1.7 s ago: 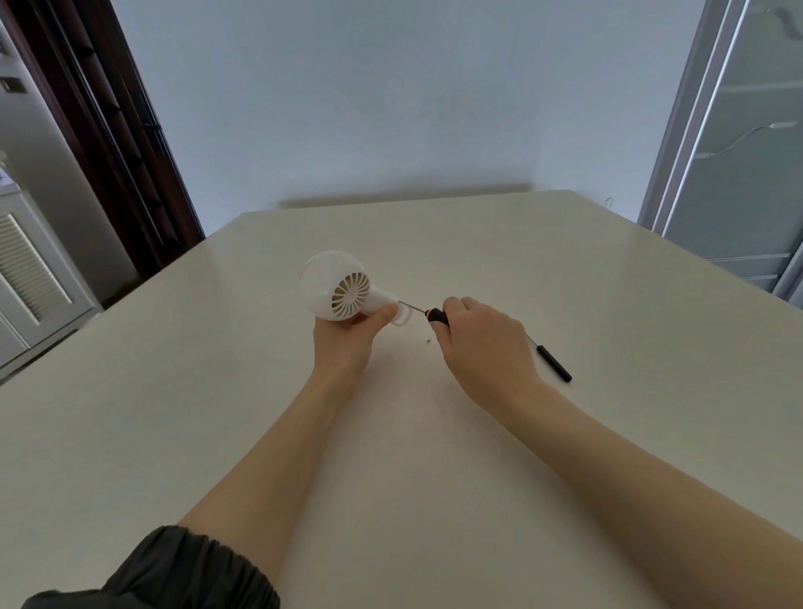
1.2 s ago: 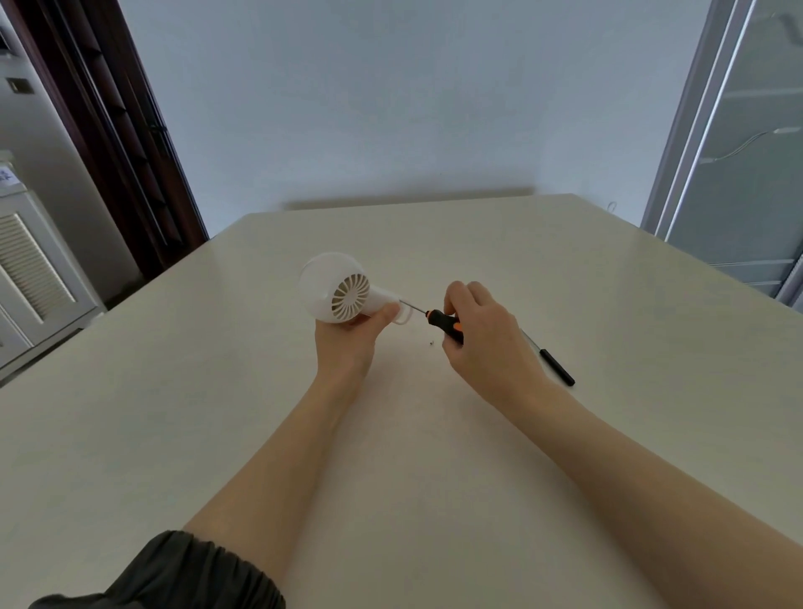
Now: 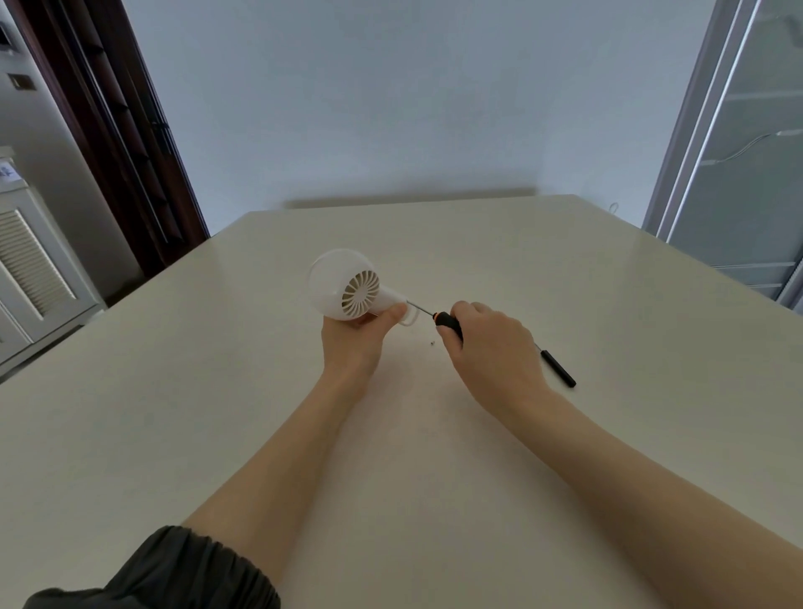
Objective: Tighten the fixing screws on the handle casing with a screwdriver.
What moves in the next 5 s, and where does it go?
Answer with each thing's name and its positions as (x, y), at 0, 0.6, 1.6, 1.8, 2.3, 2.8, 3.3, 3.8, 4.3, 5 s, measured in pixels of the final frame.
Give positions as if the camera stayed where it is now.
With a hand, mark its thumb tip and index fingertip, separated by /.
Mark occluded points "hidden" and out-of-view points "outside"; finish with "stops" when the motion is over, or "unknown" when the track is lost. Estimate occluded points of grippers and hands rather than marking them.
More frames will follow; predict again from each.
right hand: (442, 314)/(455, 323) (455, 329)/(458, 321) (451, 320)/(457, 317) (444, 312)/(456, 313) (452, 335)/(450, 309) (435, 314)/(450, 334) (456, 327)/(456, 319) (435, 310)/(452, 328) (442, 318)/(451, 316) (441, 324)/(454, 332)

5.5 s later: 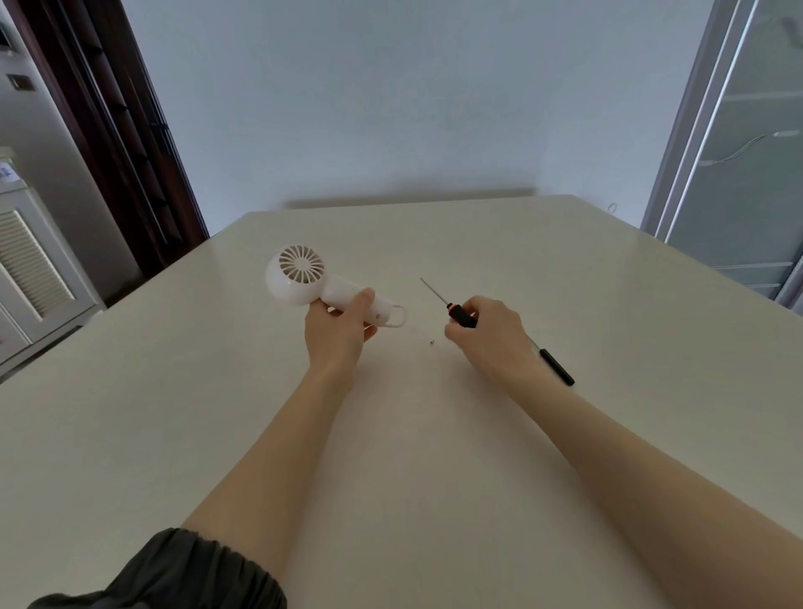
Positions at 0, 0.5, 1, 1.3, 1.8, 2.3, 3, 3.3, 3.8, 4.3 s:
white handheld fan: (320, 285) (335, 291) (342, 292) (346, 289) (360, 292) (373, 290) (344, 289) (337, 289) (341, 289) (349, 289)
black and orange screwdriver: (457, 311) (433, 319) (441, 313) (434, 321) (446, 299) (444, 299) (446, 311) (446, 319) (447, 319) (452, 316)
left hand: (368, 291)/(352, 291) (372, 300)/(369, 304) (379, 308)/(378, 311) (378, 307)/(372, 305) (393, 318)/(383, 310) (418, 318)/(397, 317) (395, 311)/(372, 309) (388, 307)/(365, 308) (391, 308)/(369, 309) (395, 314)/(374, 312)
right hand: (450, 322)/(454, 326) (435, 335)/(437, 340) (444, 330)/(442, 336) (439, 334)/(437, 336) (428, 314)/(434, 324) (426, 315)/(427, 321) (445, 324)/(444, 331) (451, 328)/(434, 321) (455, 326)/(437, 319) (464, 317)/(442, 314)

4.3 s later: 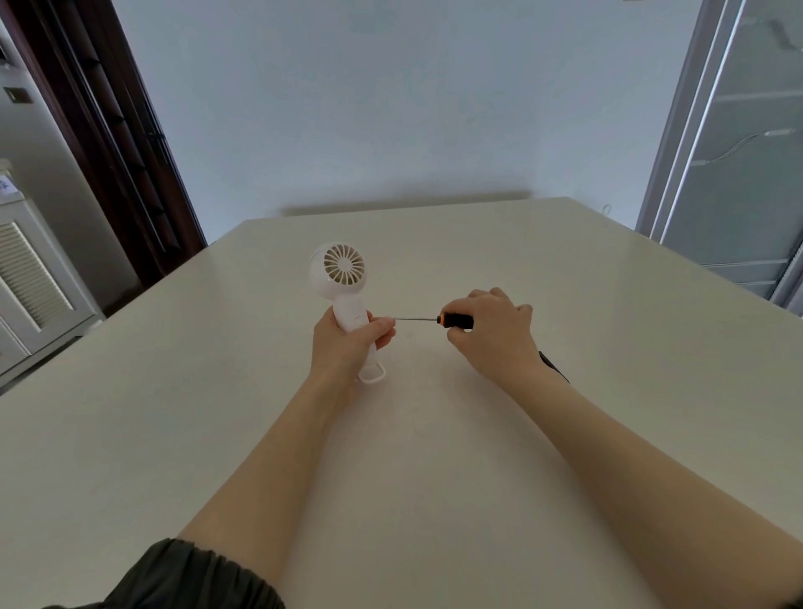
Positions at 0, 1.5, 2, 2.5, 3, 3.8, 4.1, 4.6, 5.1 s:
white handheld fan: (345, 295) (355, 298) (357, 300) (350, 301) (342, 301) (338, 291) (343, 290) (357, 284) (371, 283)
black and orange screwdriver: (448, 320) (449, 332) (450, 333) (445, 334) (445, 332) (427, 343) stops
left hand: (391, 320)/(370, 318) (393, 329)/(376, 324) (394, 331)/(379, 326) (390, 329)/(374, 326) (384, 320)/(368, 321) (349, 295)/(356, 295) (355, 293)/(361, 293) (367, 294)/(373, 290) (373, 291)/(386, 289)
right hand: (460, 321)/(438, 318) (443, 335)/(440, 332) (450, 335)/(454, 335) (441, 336)/(443, 337) (442, 337)/(444, 336) (425, 346)/(423, 346) (426, 346)/(422, 347) (423, 344)/(420, 344) (425, 340)/(419, 341)

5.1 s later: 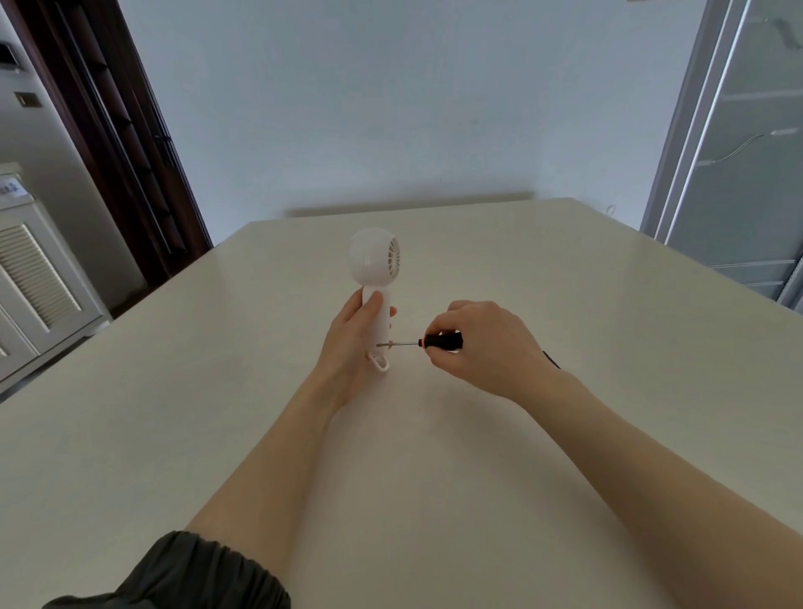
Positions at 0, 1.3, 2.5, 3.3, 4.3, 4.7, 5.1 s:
black and orange screwdriver: (430, 340) (426, 345) (417, 348) stops
right hand: (429, 339)/(423, 340) (429, 347)/(425, 331) (433, 352)/(427, 345) (415, 345)/(430, 348) (411, 338)/(432, 349) (437, 355)/(426, 335) (411, 340)/(433, 351)

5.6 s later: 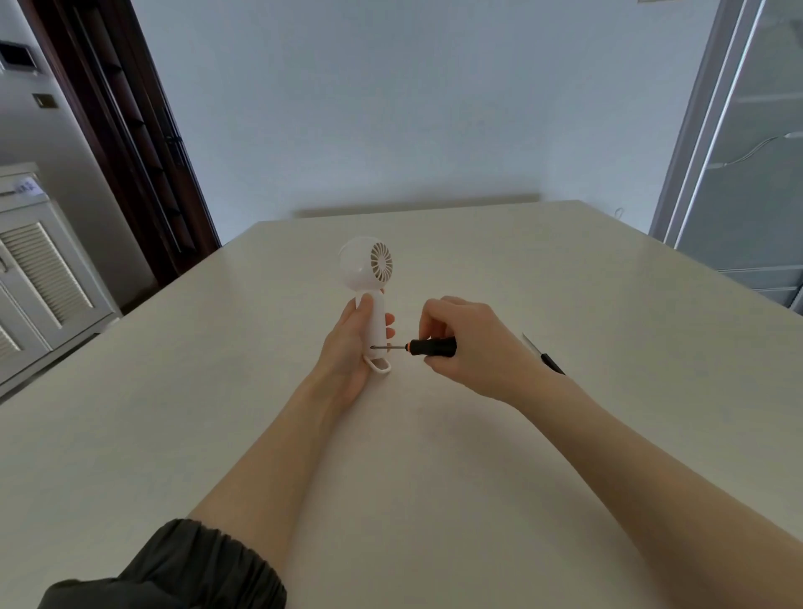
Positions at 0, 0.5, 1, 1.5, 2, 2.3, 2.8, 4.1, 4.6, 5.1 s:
right hand: (435, 353)/(428, 344) (419, 361)/(419, 340) (410, 340)/(428, 350) (432, 353)/(435, 346) (422, 363)/(426, 338) (427, 350)/(435, 344) (430, 361)/(429, 331) (417, 339)/(434, 351) (435, 356)/(429, 345) (413, 355)/(420, 342)

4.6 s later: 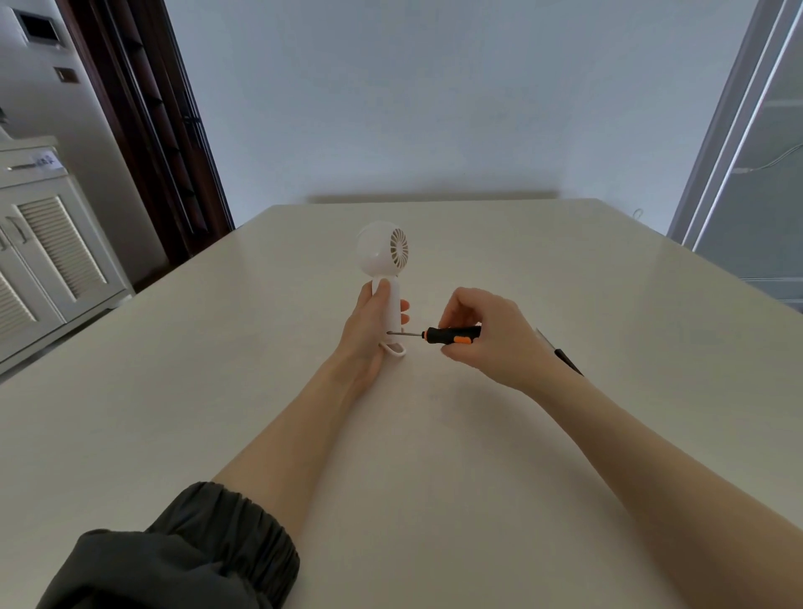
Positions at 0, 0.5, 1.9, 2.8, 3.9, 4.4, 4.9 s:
white handheld fan: (385, 274) (386, 274) (387, 275) (388, 273) (411, 277) (428, 272) (434, 282)
black and orange screwdriver: (433, 335) (433, 335) (432, 330) (440, 333) (499, 327) (498, 326) hidden
left hand: (384, 280)/(397, 282) (385, 280)/(398, 282) (386, 280)/(399, 284) (389, 276)/(397, 277) (437, 293)/(403, 278) (460, 291)/(420, 272) (466, 306)/(425, 287)
right hand: (450, 345)/(445, 333) (428, 342)/(435, 330) (433, 336)/(442, 340) (443, 339)/(447, 343) (510, 331)/(504, 312) (505, 334)/(505, 316) (465, 328)/(454, 320)

